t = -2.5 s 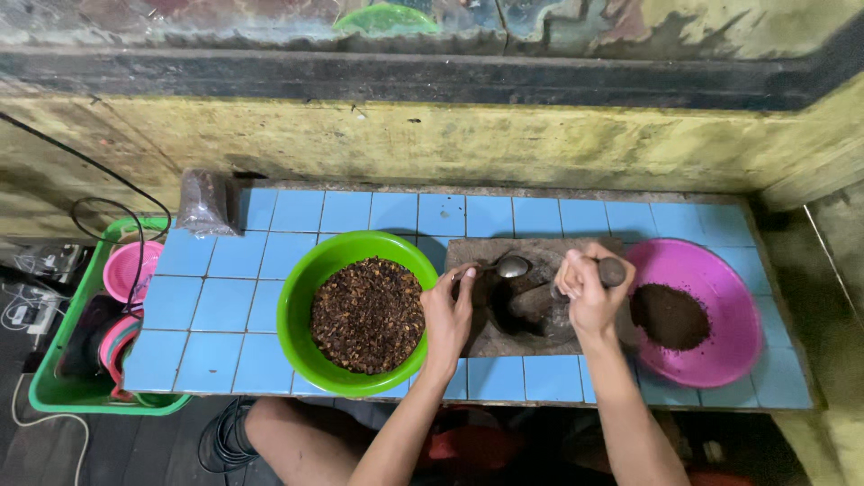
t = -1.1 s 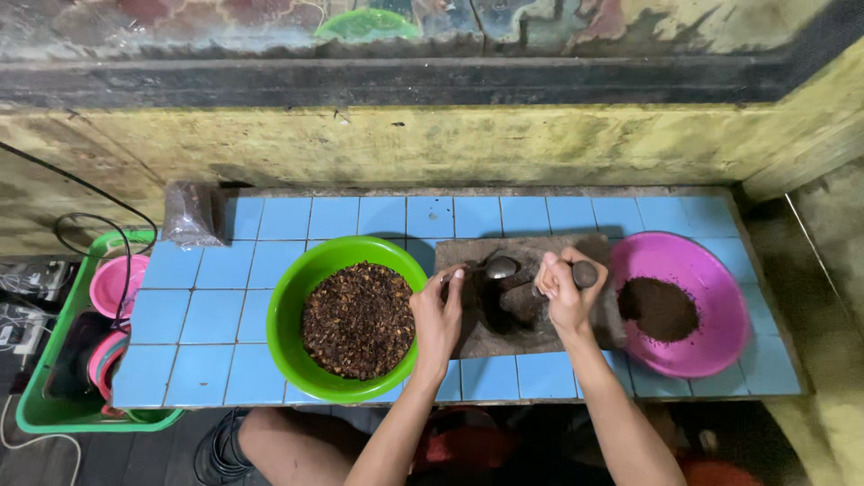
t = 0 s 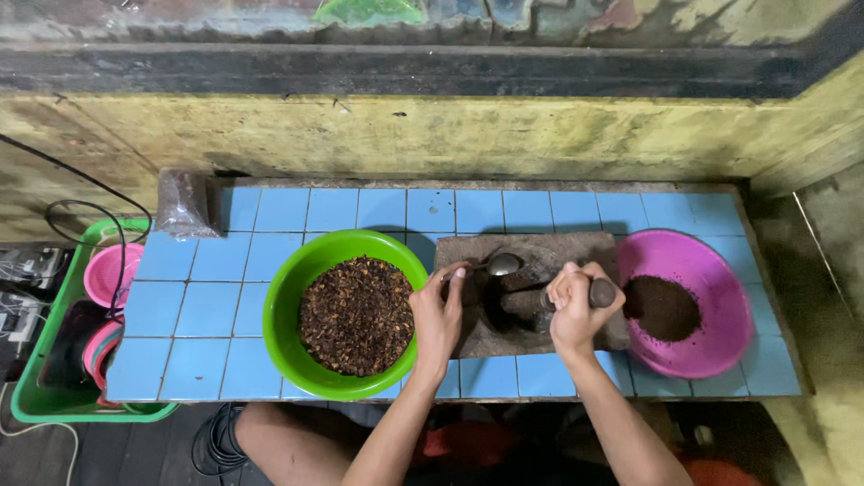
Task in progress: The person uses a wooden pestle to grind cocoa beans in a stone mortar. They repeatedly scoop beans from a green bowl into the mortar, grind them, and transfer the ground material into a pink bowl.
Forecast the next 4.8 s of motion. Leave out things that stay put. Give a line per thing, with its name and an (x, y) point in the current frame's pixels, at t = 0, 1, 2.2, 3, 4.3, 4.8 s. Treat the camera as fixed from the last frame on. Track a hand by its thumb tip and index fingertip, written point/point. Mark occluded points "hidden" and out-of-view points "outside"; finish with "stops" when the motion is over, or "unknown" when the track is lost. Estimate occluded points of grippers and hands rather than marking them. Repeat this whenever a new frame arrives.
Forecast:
wooden pestle: (551, 298) (552, 294) (585, 305) (575, 299) (572, 286) (591, 295)
right hand: (563, 264)/(568, 300) (569, 260)/(579, 295) (608, 276)/(614, 309) (611, 267)/(612, 300) (596, 266)/(599, 295) (639, 278)/(640, 306)

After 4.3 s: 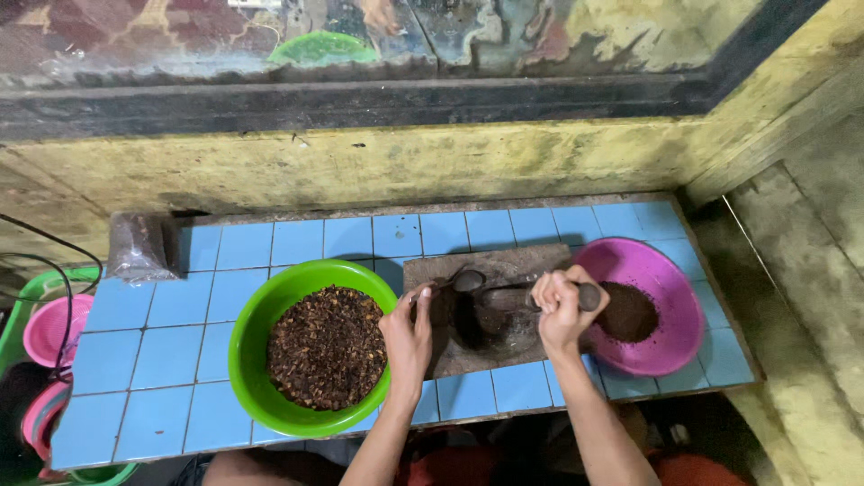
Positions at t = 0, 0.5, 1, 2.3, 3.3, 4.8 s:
wooden pestle: (532, 297) (550, 304) (550, 309) (537, 308) (538, 304) (516, 297)
right hand: (552, 276)/(558, 303) (590, 283)/(594, 310) (592, 283)/(597, 312) (570, 276)/(577, 305) (568, 273)/(574, 300) (526, 271)/(535, 293)

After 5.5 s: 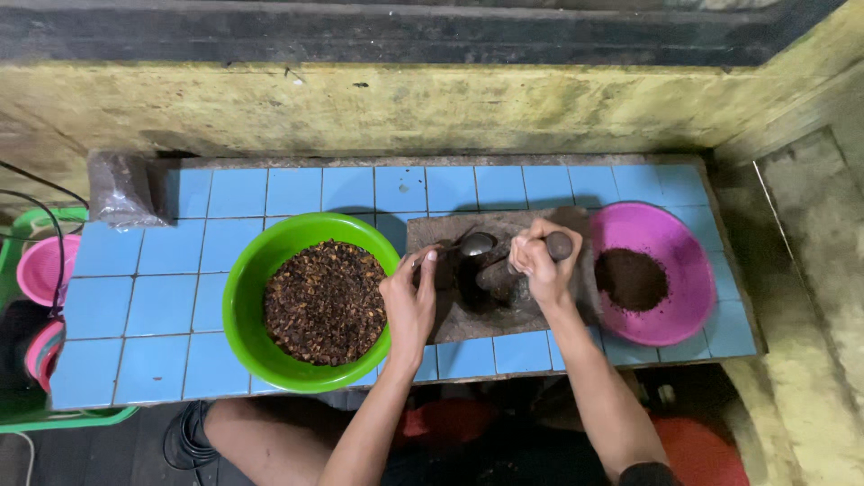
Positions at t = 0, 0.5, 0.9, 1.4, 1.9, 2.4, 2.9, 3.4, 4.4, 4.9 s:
wooden pestle: (518, 265) (520, 267) (560, 284) (565, 280) (560, 281) (562, 267) (559, 270) (539, 264) (622, 290) (621, 297)
metal spoon: (458, 247) (457, 249) (457, 249) (460, 249) (459, 250) (461, 248) (461, 247) (458, 247) (469, 265) (491, 298)
left hand: (432, 254)/(443, 251) (431, 254)/(442, 250) (429, 253)/(442, 249) (428, 253)/(441, 251) (431, 253)/(442, 251) (431, 252)/(442, 250) (430, 254)/(441, 251) (431, 254)/(441, 249) (458, 263)/(456, 261) (481, 302)/(455, 269)
right hand: (517, 235)/(530, 262) (532, 232)/(538, 261) (597, 254)/(600, 283) (620, 254)/(620, 284) (600, 254)/(602, 283) (607, 236)/(610, 262) (608, 239)/(611, 264) (567, 228)/(573, 256) (707, 270)/(702, 300) (737, 273)/(730, 299)

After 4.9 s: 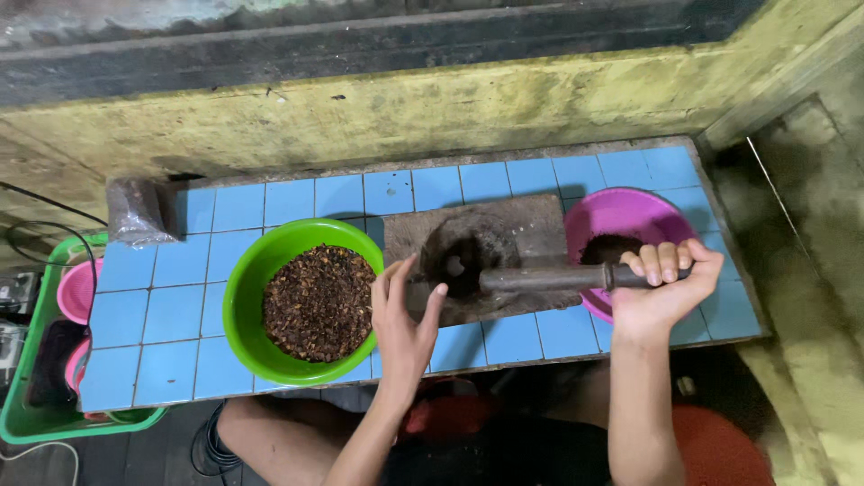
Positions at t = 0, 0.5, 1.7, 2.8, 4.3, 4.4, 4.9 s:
wooden pestle: (583, 277) (527, 292) (524, 286) (564, 268) (583, 275) (585, 278) (588, 296)
metal spoon: (432, 274) (432, 274) (432, 274) (425, 271) (396, 258) (402, 262) (417, 268)
left hand: (440, 287)/(415, 258) (499, 296)/(481, 265) (484, 296)/(483, 276) (425, 278)/(413, 284) (357, 288)/(364, 290) (356, 289)/(365, 293) (377, 299)/(381, 302)
right hand: (690, 245)/(685, 270) (609, 263)/(612, 288) (610, 271)/(592, 265) (602, 260)/(600, 257) (615, 271)/(615, 265) (617, 273)/(617, 269) (611, 293)/(612, 287)

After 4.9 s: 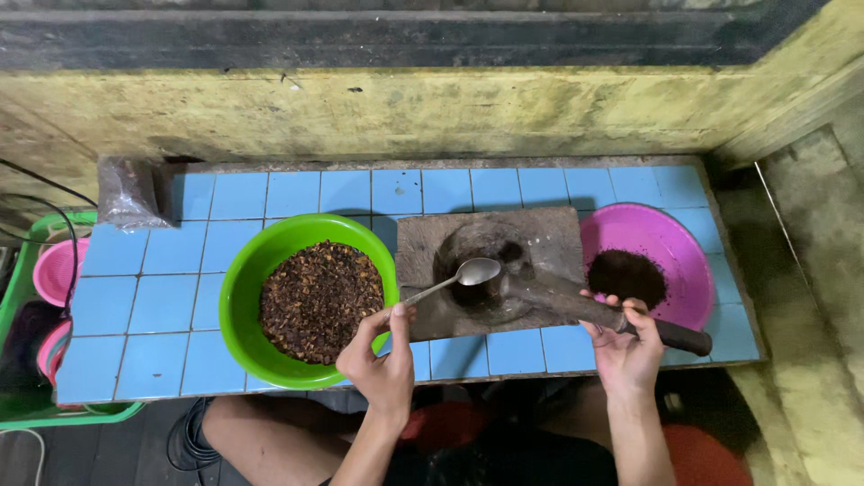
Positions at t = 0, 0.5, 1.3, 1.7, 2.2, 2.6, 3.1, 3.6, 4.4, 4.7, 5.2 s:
metal spoon: (450, 281) (457, 286) (456, 306) (456, 301) (446, 297) (443, 301) (443, 300) (457, 293) (465, 303) (460, 295) (440, 275)
left hand: (396, 308)/(399, 311) (424, 308)/(422, 311) (424, 325)/(422, 329) (412, 326)/(410, 331) (406, 322)/(406, 327) (405, 320)/(403, 326) (391, 320)/(391, 329) (406, 316)/(407, 322) (431, 319)/(428, 321) (417, 318)/(416, 323) (403, 288)/(411, 298)

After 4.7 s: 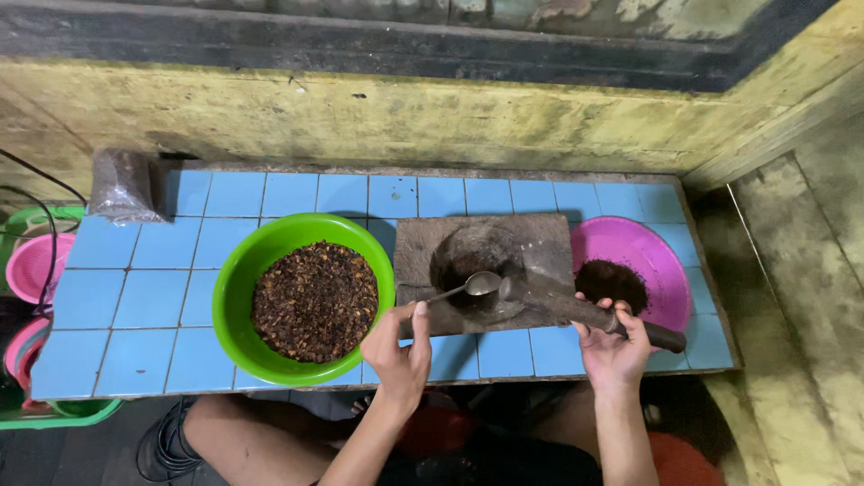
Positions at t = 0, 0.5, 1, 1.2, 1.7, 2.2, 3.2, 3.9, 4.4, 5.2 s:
wooden pestle: (591, 315) (594, 314) (593, 315) (593, 315) (591, 312) (600, 289) (497, 195) (475, 181) (468, 208) (464, 212)
metal spoon: (458, 290) (440, 271) (459, 288) (464, 286) (462, 298) (444, 289) stops
left hand: (418, 308)/(418, 313) (406, 279)/(414, 289) (423, 305)/(422, 310) (429, 310)/(427, 314) (435, 311)/(433, 319) (440, 287)/(417, 268) (426, 186)/(422, 210) (440, 193)/(427, 178) (427, 225)/(420, 207) (422, 228)/(418, 206)
right hand: (619, 313)/(621, 309) (621, 313)/(621, 310) (618, 314)/(619, 310) (617, 313)/(618, 309) (617, 311)/(618, 307) (625, 282)/(624, 279) (589, 191)/(572, 175) (522, 192)/(516, 179) (504, 211)/(501, 199) (499, 217)/(496, 204)

